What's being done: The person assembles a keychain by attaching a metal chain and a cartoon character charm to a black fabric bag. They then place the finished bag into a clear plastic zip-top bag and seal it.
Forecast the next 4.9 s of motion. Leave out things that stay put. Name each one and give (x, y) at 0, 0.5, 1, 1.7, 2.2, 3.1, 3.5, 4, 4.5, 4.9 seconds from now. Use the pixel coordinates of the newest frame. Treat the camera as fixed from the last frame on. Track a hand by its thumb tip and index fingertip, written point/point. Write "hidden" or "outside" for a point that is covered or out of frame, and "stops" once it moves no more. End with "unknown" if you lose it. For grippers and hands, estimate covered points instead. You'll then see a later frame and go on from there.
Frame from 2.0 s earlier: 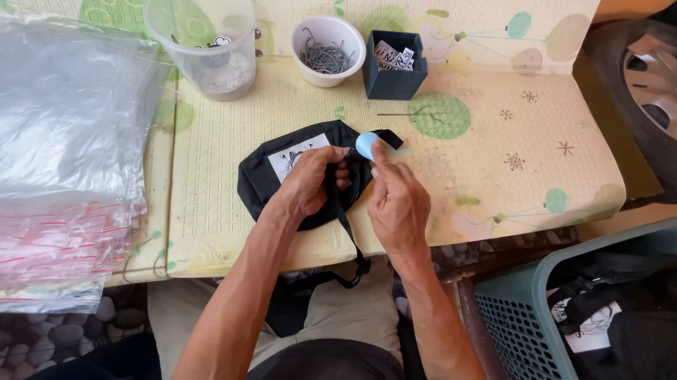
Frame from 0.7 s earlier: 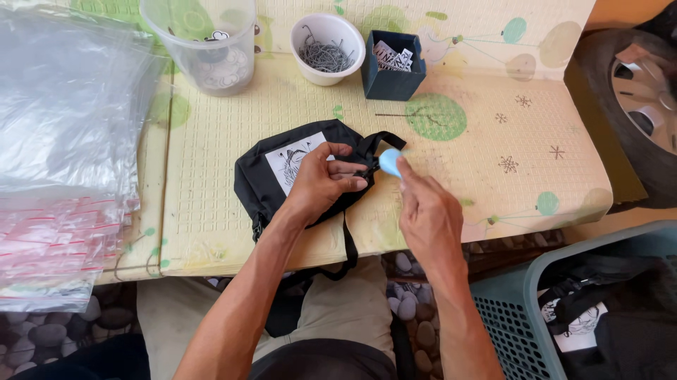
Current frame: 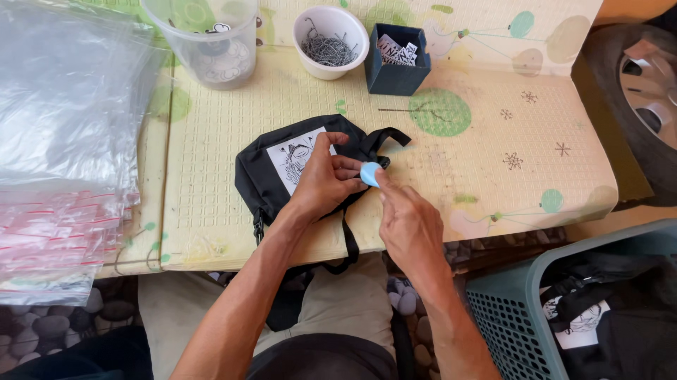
black fabric bag with white printed patch: (300, 169) (301, 169) (301, 167) (300, 167) (300, 166) (301, 167) (315, 167) (310, 148) stops
small light blue brush: (376, 179) (387, 173) (405, 162) (393, 157) (388, 158) (420, 171) (405, 171) (464, 163) (463, 159) (452, 171)
left hand: (365, 186)/(347, 142) (364, 183)/(359, 151) (353, 153)/(359, 146) (347, 149)/(356, 155) (346, 150)/(357, 155) (357, 148)/(363, 148) (369, 207)/(364, 191) (350, 172)/(352, 171) (337, 184)/(335, 173) (369, 176)/(366, 175)
right hand: (387, 197)/(375, 171) (391, 190)/(384, 166) (411, 182)/(414, 153) (398, 174)/(394, 146) (395, 172)/(389, 151) (427, 185)/(424, 161) (411, 190)/(411, 163) (462, 176)/(471, 158) (460, 174)/(466, 158) (439, 178)/(436, 185)

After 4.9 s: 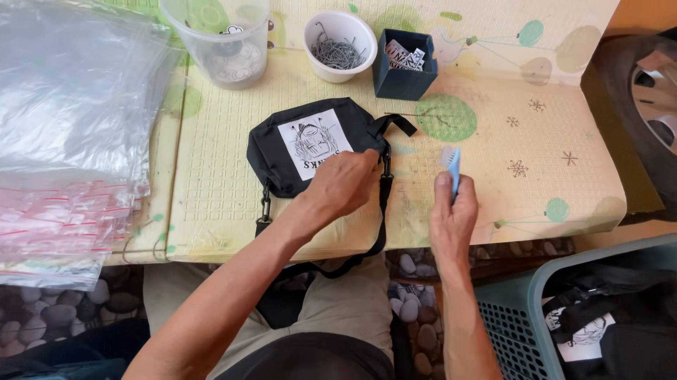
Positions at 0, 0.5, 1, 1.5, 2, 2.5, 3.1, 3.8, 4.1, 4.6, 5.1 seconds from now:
small light blue brush: (454, 173) (408, 163) (459, 168) stops
left hand: (372, 176)/(368, 175) (393, 210)/(384, 215) (354, 217)/(350, 207) (259, 278)/(254, 267) (320, 271)/(316, 250) (339, 203)/(331, 189) (328, 166)/(326, 171) (322, 151)/(302, 164) (318, 153)/(315, 163) stops
right hand: (441, 180)/(438, 187) (406, 169)/(412, 163) (445, 211)/(455, 199) (387, 257)/(398, 258) (331, 282)/(347, 264) (363, 243)/(368, 234) (371, 218)/(369, 214) (349, 233)/(355, 227) (283, 222)/(274, 211) (279, 194)/(271, 193) (274, 193)/(268, 196)

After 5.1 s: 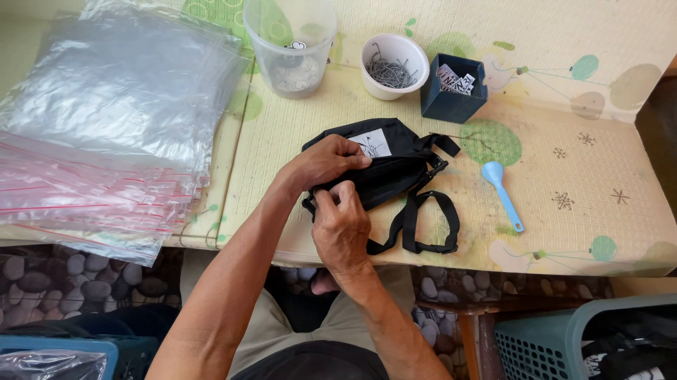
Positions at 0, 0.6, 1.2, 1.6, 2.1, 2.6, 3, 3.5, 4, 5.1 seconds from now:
left hand: (366, 162)/(362, 172) (366, 163)/(362, 173) (373, 158)/(364, 175) (371, 165)/(360, 177) (377, 188)/(364, 186) (388, 202)/(375, 185) (385, 179)/(377, 182) (384, 182)/(383, 183) (387, 172)/(380, 169) (390, 181)/(384, 180)
right hand: (323, 195)/(318, 197) (326, 201)/(320, 203) (324, 207)/(333, 203) (356, 214)/(367, 212) (378, 209)/(388, 206) (389, 229)/(421, 212) (405, 234)/(404, 234) (405, 193)/(403, 187) (398, 192)/(397, 180) (403, 180)/(416, 170)

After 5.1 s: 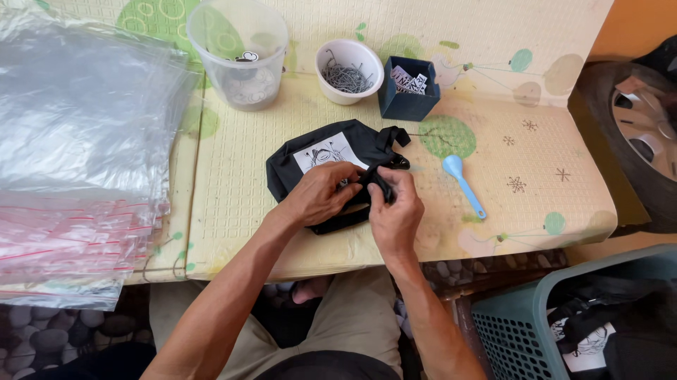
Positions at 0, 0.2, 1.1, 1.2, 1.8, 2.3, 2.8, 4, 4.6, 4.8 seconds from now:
right hand: (372, 185)/(383, 174) (367, 187)/(360, 188) (385, 170)/(408, 144) (382, 180)/(409, 152) (363, 194)/(394, 156) (387, 210)/(396, 198) (384, 217)/(378, 178) (385, 176)/(412, 151) (388, 175)/(406, 156) (368, 199)/(386, 191)

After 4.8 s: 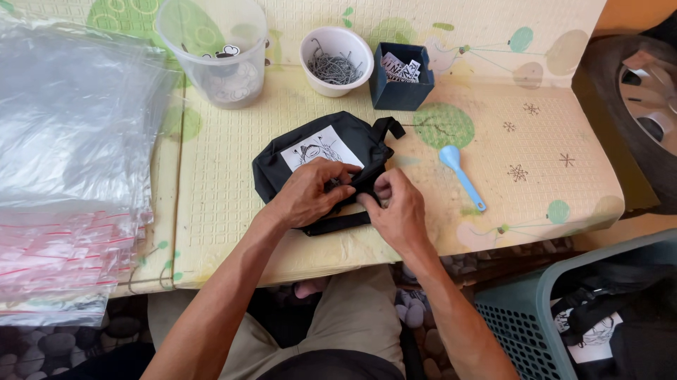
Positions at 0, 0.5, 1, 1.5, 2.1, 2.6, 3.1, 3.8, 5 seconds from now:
left hand: (353, 190)/(349, 189) (353, 195)/(351, 193) (359, 179)/(362, 180) (368, 176)/(378, 154) (366, 175)/(377, 153) (366, 175)/(379, 153) (371, 183)/(381, 153) (361, 189)/(353, 183) (351, 192)/(368, 189)
right hand: (361, 197)/(379, 187) (379, 177)/(390, 169) (388, 174)/(393, 166) (388, 173)/(394, 170) (346, 213)/(357, 207) (355, 209)/(357, 210) (393, 170)/(400, 172) (396, 176)/(400, 166) (391, 177)/(394, 175)

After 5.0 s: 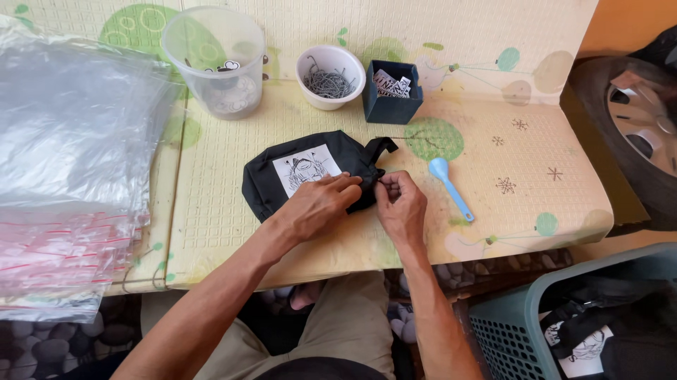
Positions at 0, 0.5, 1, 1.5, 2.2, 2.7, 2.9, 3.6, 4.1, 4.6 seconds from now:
black fabric bag with white printed patch: (308, 176) (304, 179) (305, 179) (303, 181) (296, 176) (297, 179) (296, 179) (296, 179) (296, 176) (291, 173)
left hand: (339, 200)/(356, 198) (331, 208)/(345, 204) (337, 207)/(345, 201) (334, 209)/(351, 201) (270, 212)/(264, 210) (279, 209)/(263, 206) (275, 207)/(260, 205) (273, 209)/(259, 205) (279, 202)/(264, 192) (271, 192)/(258, 171)
right hand: (379, 187)/(382, 185) (377, 191)/(380, 188) (372, 192)/(376, 195) (372, 189)/(379, 187) (351, 204)/(355, 195) (343, 197)/(353, 201) (341, 200)/(352, 202) (334, 201)/(351, 203) (360, 158)/(362, 155) (341, 73)/(334, 68)

